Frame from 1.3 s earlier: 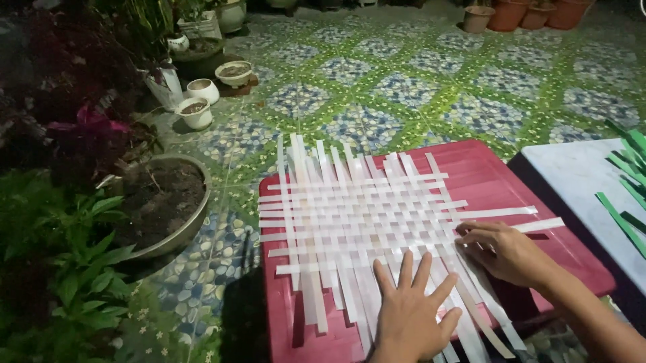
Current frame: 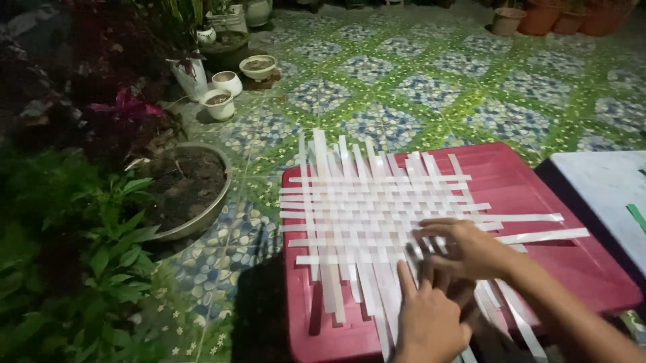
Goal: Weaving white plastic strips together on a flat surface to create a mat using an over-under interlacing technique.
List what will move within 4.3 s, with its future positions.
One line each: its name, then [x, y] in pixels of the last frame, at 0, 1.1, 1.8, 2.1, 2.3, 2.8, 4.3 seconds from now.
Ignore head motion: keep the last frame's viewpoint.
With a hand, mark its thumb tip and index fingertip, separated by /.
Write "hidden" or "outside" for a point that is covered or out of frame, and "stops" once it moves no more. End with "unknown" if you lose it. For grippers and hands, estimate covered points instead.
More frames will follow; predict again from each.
long white plastic weaving strip: [442, 247] [438, 253] [439, 251] [438, 248] [441, 251] [436, 255] [429, 256]
left hand: [474, 313]/[466, 291] [439, 335]/[425, 315] [440, 335]/[426, 324] [432, 307]/[417, 275] [387, 252]/[362, 223] [378, 308]/[354, 279] [371, 313]/[365, 298]
right hand: [428, 263]/[414, 240] [407, 271]/[392, 249] [410, 260]/[401, 244] [403, 248]/[401, 243] [408, 260]/[405, 247] [355, 270]/[347, 247] [369, 267]/[351, 248]

